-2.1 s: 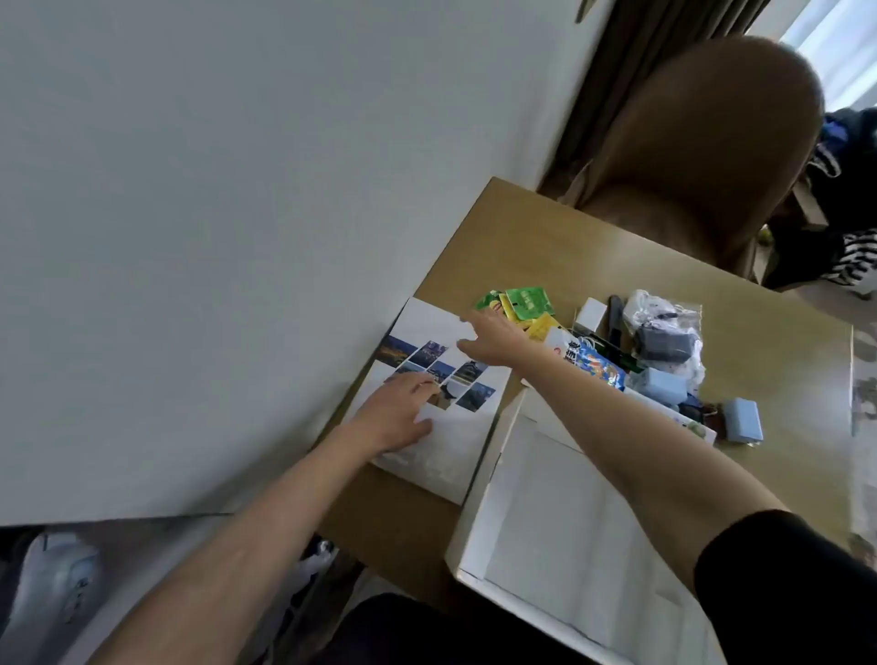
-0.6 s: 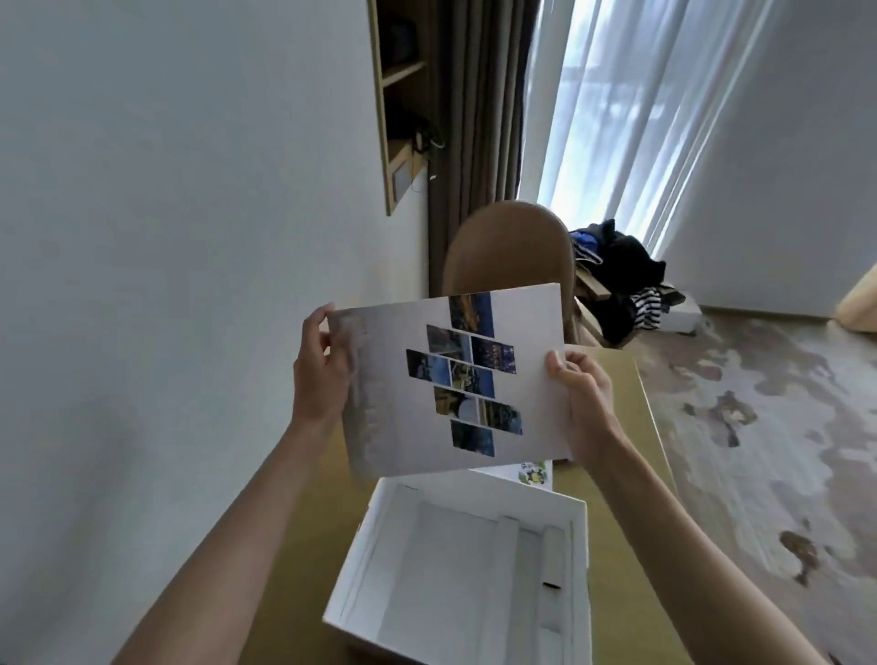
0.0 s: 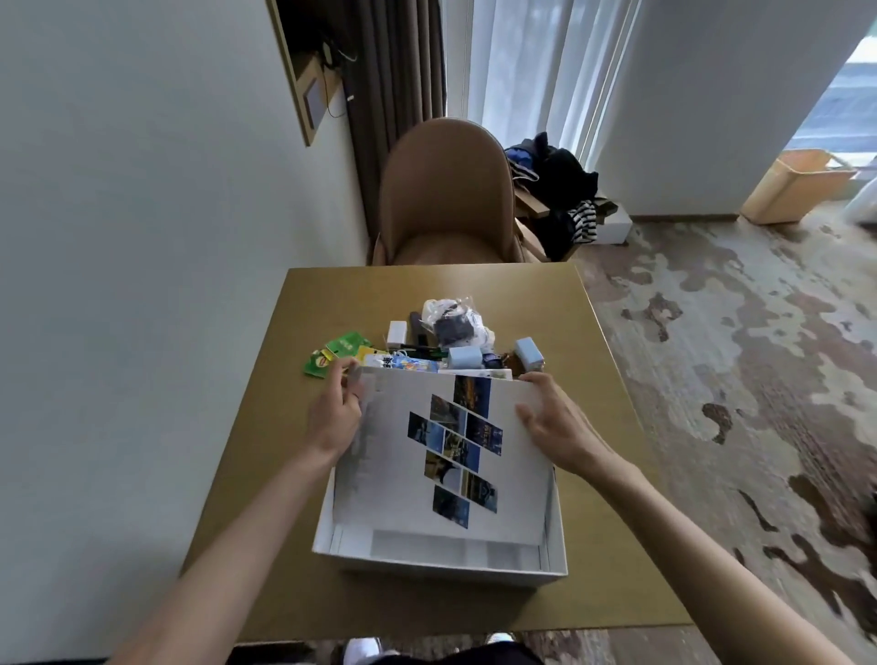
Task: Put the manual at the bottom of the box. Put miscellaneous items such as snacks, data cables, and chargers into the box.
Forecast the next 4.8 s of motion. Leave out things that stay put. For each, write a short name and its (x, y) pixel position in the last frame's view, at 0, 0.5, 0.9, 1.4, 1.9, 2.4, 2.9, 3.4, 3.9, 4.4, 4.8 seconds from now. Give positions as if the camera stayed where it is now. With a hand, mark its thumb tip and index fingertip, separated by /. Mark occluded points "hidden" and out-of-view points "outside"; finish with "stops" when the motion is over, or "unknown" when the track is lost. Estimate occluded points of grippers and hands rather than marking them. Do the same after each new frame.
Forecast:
white manual with photo cover: (445, 455) (440, 486) (449, 496) (446, 498) (441, 504) stops
blue and white snack packet: (400, 363) (400, 363) (400, 363) (400, 363) (400, 363) (393, 368) (395, 369) (451, 340) (467, 361) (478, 444) (474, 465)
white data cable: hidden hidden hidden hidden hidden hidden (389, 388) (408, 387) (390, 352) (415, 450) (409, 444)
left hand: (357, 379)/(359, 367) (389, 426)/(388, 402) (410, 488)/(423, 449) (398, 505)/(406, 464) (392, 468)/(395, 449) (325, 377)/(335, 374) (354, 357)/(359, 344) (398, 393)/(397, 378) (386, 362)/(382, 332) (408, 459)/(409, 435) (368, 465)/(384, 450)
right hand: (518, 404)/(522, 378) (511, 437)/(506, 413) (487, 478)/(476, 444) (482, 479)/(479, 469) (464, 434)/(456, 429) (404, 371)/(398, 356) (402, 367)/(404, 353) (446, 335)/(450, 331) (467, 355)/(468, 350) (477, 434)/(483, 433) (473, 457)/(469, 451)

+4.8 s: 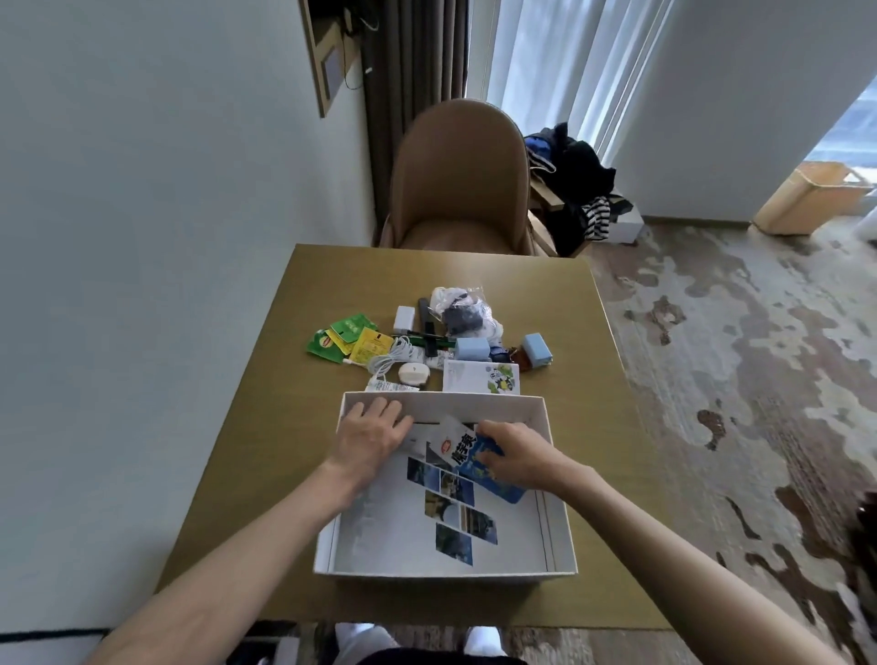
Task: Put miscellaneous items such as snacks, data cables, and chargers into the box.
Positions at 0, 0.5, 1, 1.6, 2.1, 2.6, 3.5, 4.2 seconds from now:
blue and white snack packet: (477, 461) (471, 490) (488, 545) stops
white data cable: (411, 433) (408, 430) (384, 431) stops
white earbud case: (414, 373) (414, 373) (414, 373) (417, 372) (420, 372) (420, 378) (393, 409) (406, 463)
small white box with floral picture: (481, 378) (481, 378) (481, 378) (481, 378) (470, 380) (474, 367) (458, 429) (465, 440)
left hand: (369, 452)/(386, 439) (385, 430)/(404, 414) (406, 481)/(418, 469) (426, 381)/(431, 377) (422, 366)/(419, 358) (422, 374)/(420, 367) (403, 427)/(397, 388) (405, 469)/(403, 448)
right hand: (477, 453)/(473, 446) (482, 476)/(460, 469) (499, 541)/(475, 523) (481, 367)/(478, 361) (478, 393)/(468, 356) (476, 384)/(476, 348) (464, 468)/(449, 403) (483, 452)/(469, 433)

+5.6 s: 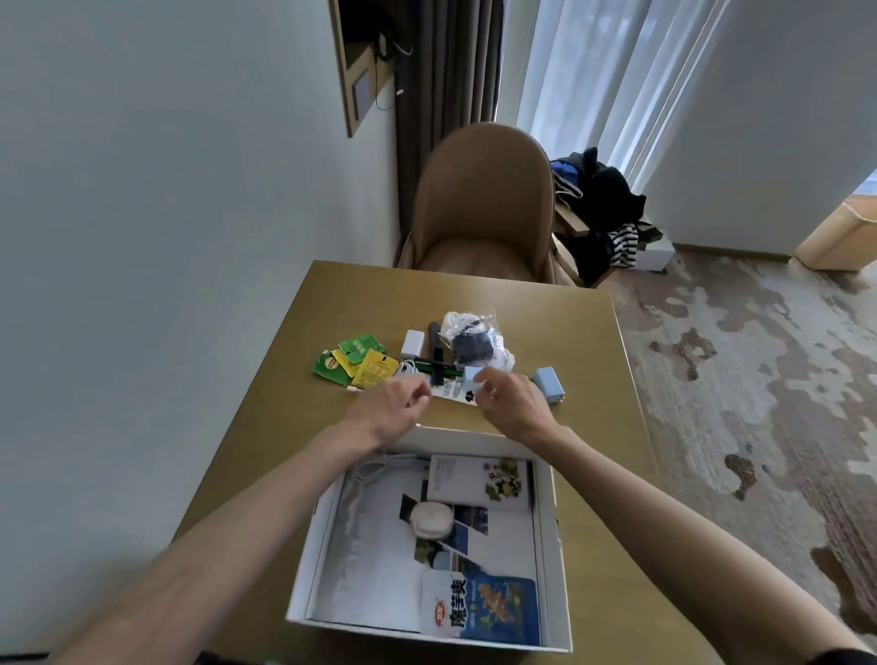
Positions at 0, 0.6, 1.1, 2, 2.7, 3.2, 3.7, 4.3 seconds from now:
light blue charger: (474, 376) (476, 371) (599, 404) (486, 447) (341, 586) (339, 591) stops
light blue charger: (548, 384) (548, 384) (551, 393) (434, 445) (330, 500) (412, 576) (393, 602) (393, 602)
left hand: (427, 396)/(428, 400) (446, 363)/(449, 369) (536, 381)/(562, 374) (449, 459)/(434, 433) (331, 530)/(323, 487) (401, 593)/(406, 558) (385, 531)/(394, 544) (386, 428)/(394, 429)
right hand: (480, 388)/(474, 380) (479, 375)/(483, 357) (586, 399)/(602, 400) (492, 455)/(490, 429) (352, 605)/(341, 574) (461, 544)/(457, 526) (438, 557)/(434, 549) (450, 486)/(449, 491)

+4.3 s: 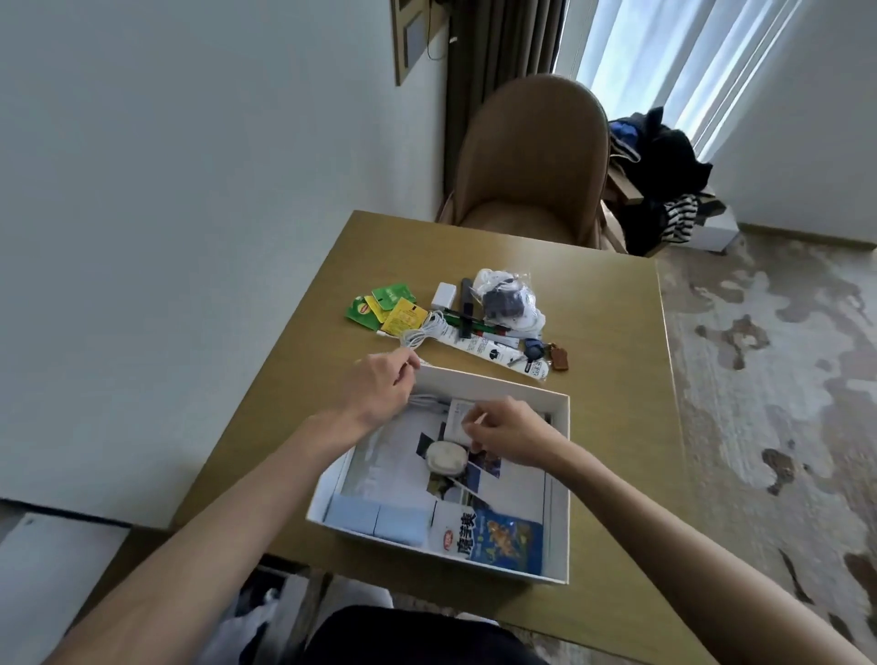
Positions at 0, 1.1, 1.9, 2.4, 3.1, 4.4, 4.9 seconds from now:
coiled white data cable: (422, 330) (429, 328) (444, 329) (432, 414) (425, 416) (407, 408) (407, 408)
black comb: (466, 307) (468, 308) (501, 351) (485, 420) (473, 408) (491, 414) (491, 414)
white tube with black cap: (422, 365) (422, 365) (422, 365) (422, 365) (422, 365) (427, 366) (425, 340)
left hand: (409, 362)/(416, 365) (432, 319)/(422, 325) (447, 314)/(460, 319) (419, 419)/(425, 408) (419, 423)/(423, 401) (426, 363)/(433, 348) (433, 337)/(433, 331)
right hand: (466, 424)/(465, 429) (456, 331)/(466, 336) (530, 357)/(533, 368) (527, 443)/(534, 451) (501, 427)/(495, 417) (484, 337)/(483, 330) (473, 308)/(466, 295)

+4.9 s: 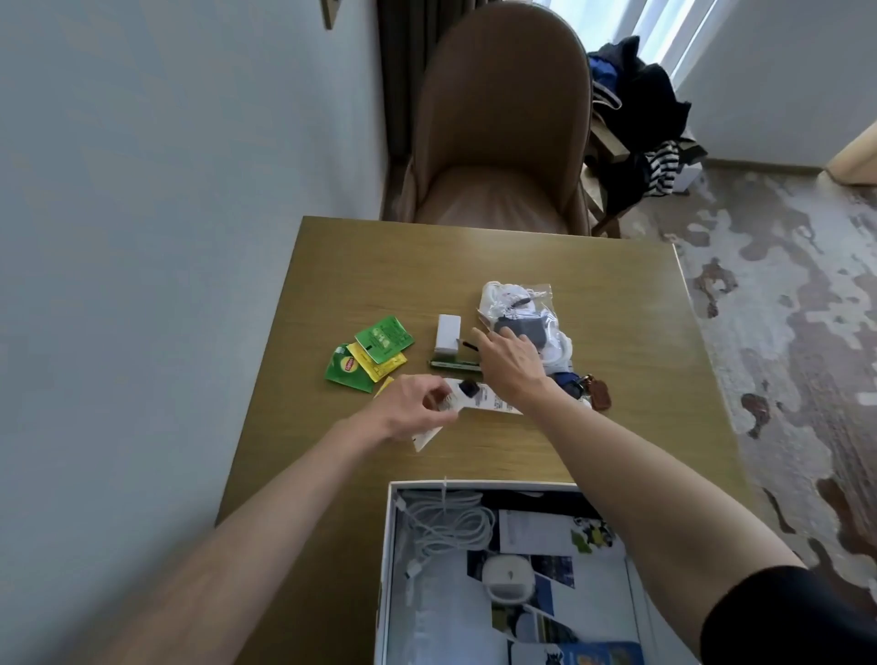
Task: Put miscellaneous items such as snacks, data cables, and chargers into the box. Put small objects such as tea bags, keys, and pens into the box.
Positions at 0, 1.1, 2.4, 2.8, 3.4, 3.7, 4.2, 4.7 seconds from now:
white tube with black cap: (444, 413) (478, 613) (457, 638) stops
black pen: (474, 347) (539, 564) (577, 571) stops
yellow tea bag: (385, 387) (385, 387) (385, 387) (398, 398) (339, 421) (343, 412) (413, 473) (551, 623)
green tea bag: (385, 339) (385, 339) (385, 339) (385, 339) (375, 346) (381, 349) (465, 494) (583, 635)
left hand: (457, 412)/(452, 397) (491, 651)/(486, 596) (396, 454)/(410, 448) (400, 422)/(370, 405) (331, 433)/(328, 424) (331, 435)/(332, 426) (449, 532)/(454, 533) (521, 601)/(515, 574)
right hand: (492, 352)/(478, 333) (572, 587)/(541, 573) (542, 460)/(522, 455) (448, 403)/(441, 406) (384, 353)/(356, 315) (379, 338)/(389, 339) (462, 483)/(477, 462) (603, 652)/(594, 633)

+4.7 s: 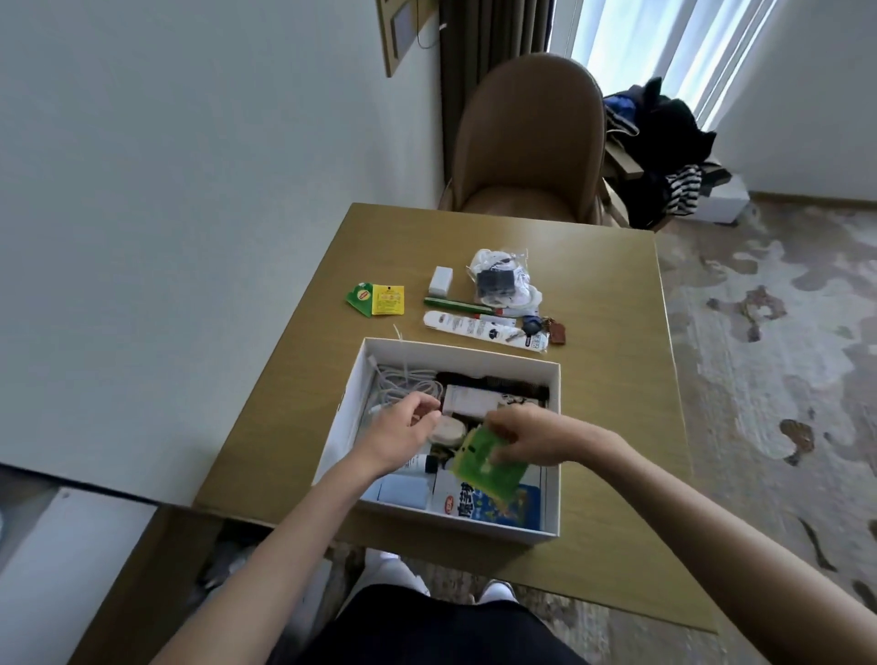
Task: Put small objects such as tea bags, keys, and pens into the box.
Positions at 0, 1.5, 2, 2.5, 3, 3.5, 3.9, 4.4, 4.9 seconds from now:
green tea bag: (491, 463) (522, 501) stops
green tea bag with red logo: (360, 298) (361, 297) (351, 297) (315, 323) (410, 306) (450, 338) (415, 360) hidden hidden
yellow tea bag: (388, 299) (384, 297) (383, 302) (390, 295) (451, 294) (475, 356) (432, 386) (484, 455) (506, 489)
left hand: (437, 410)/(440, 402) (354, 294)/(342, 282) (346, 299)/(339, 291) (309, 312)/(309, 315) (394, 291)/(402, 284) (462, 339)/(470, 336) (421, 368)/(435, 364) (482, 420)/(493, 429) (520, 461)/(531, 461)
right hand: (491, 454)/(487, 441) (385, 312)/(391, 274) (376, 322)/(389, 279) (384, 297)/(388, 295) (447, 292)/(453, 262) (466, 349)/(476, 322) (452, 381)/(454, 367) (508, 439)/(518, 425) (546, 465)/(559, 441)

